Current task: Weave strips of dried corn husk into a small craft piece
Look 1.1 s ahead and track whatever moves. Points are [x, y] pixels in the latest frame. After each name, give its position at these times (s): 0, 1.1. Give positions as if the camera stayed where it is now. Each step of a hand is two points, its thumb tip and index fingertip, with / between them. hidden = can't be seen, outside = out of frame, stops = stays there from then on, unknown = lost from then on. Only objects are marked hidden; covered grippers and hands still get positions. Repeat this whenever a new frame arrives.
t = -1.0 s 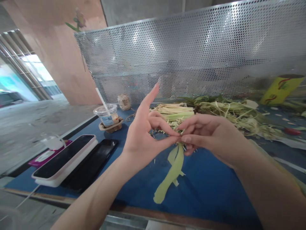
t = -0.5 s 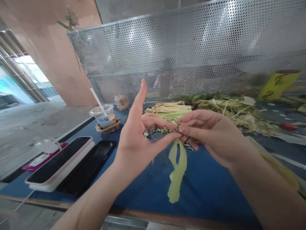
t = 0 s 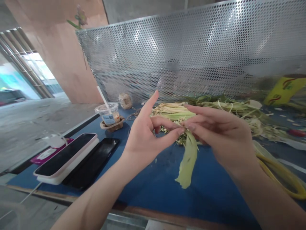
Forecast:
knotted corn husk strips: [189, 148] [194, 168]
left hand: [184, 130]/[157, 91] [184, 145]/[178, 110]
right hand: [188, 125]/[188, 108] [195, 145]/[182, 137]

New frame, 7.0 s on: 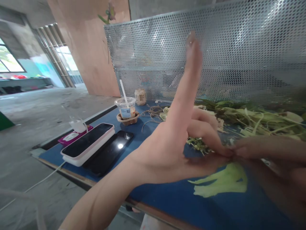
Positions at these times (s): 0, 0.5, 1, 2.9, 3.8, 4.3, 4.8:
knotted corn husk strips: hidden [223, 170] [224, 167] [238, 174] [273, 173] [251, 165] [243, 169]
red and yellow scissors: hidden hidden hidden hidden outside [286, 179] [301, 179]

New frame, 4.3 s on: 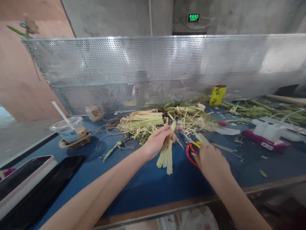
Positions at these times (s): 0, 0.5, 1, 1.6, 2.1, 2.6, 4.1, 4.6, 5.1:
knotted corn husk strips: [168, 148] [160, 154] [157, 152] [160, 158] [162, 159] [163, 151] [168, 153] [159, 148] [133, 156]
red and yellow scissors: [193, 148] [200, 145] [210, 145] [205, 147] [207, 148] [211, 153] hidden [202, 133] [187, 146]
left hand: [173, 130]/[180, 129] [175, 127]/[182, 127] [169, 126]/[176, 129] [178, 129]/[176, 136] [183, 128]/[182, 136] [175, 125]/[180, 128] [182, 128]/[187, 134] [172, 125]/[177, 119] [151, 134]/[155, 138]
right hand: [197, 151]/[202, 151] [200, 149]/[204, 146] [202, 152]/[215, 136] [200, 153]/[209, 140] [201, 155]/[211, 144] [204, 148]/[209, 149] unknown

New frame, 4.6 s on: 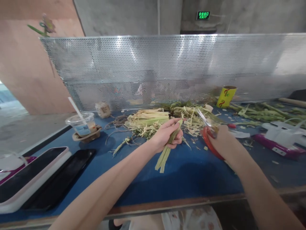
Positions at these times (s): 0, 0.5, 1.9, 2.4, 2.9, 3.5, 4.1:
knotted corn husk strips: [168, 146] [144, 151] [149, 141] [160, 131] [149, 136] [155, 147] [154, 150]
red and yellow scissors: [210, 133] [195, 145] [192, 146] stops
left hand: [181, 123]/[186, 119] [162, 131]/[165, 135] [142, 130]/[147, 139] [146, 133]/[148, 136] [135, 123]/[142, 137] [154, 146]/[156, 144] [155, 149]/[152, 150]
right hand: [202, 130]/[212, 133] [187, 133]/[192, 134] [156, 134]/[150, 131] [154, 131]/[154, 127] [156, 131]/[152, 131] [155, 127]/[156, 132] [151, 142]/[151, 139]

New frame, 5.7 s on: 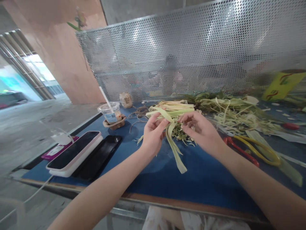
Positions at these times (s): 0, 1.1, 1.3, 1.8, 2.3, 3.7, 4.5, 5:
knotted corn husk strips: [170, 128] [178, 131] [179, 131] [180, 130] [173, 127] [175, 127] [188, 135] [188, 145]
left hand: [170, 119]/[166, 111] [178, 124]/[178, 117] [179, 125]/[179, 120] [184, 127]/[188, 123] [177, 120]/[178, 118] [176, 123]/[177, 122] [184, 146]/[186, 143] [190, 140]/[192, 140]
right hand: [183, 127]/[183, 124] [182, 127]/[181, 124] [184, 123]/[184, 120] [188, 116]/[183, 116] [176, 133]/[177, 126] [181, 132]/[177, 133] [175, 131]/[180, 122] [186, 123]/[185, 115]

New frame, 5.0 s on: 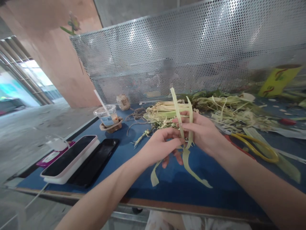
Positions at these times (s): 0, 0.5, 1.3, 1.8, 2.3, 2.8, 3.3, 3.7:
knotted corn husk strips: [185, 146] [181, 144] [187, 135] [183, 132] [180, 136] [183, 141] [182, 149] [171, 138]
left hand: [185, 141]/[188, 141] [185, 137]/[188, 135] [180, 127]/[187, 128] [180, 136]/[180, 124] [179, 134]/[183, 132] [185, 147]/[189, 137] [188, 155]/[194, 150] [175, 128]/[177, 134]
right hand: [181, 124]/[181, 116] [181, 122]/[177, 118] [208, 103]/[209, 105] [190, 114]/[184, 116] [192, 131]/[192, 130] [185, 118]/[184, 123] [180, 125]/[178, 132] [184, 131]/[174, 117]

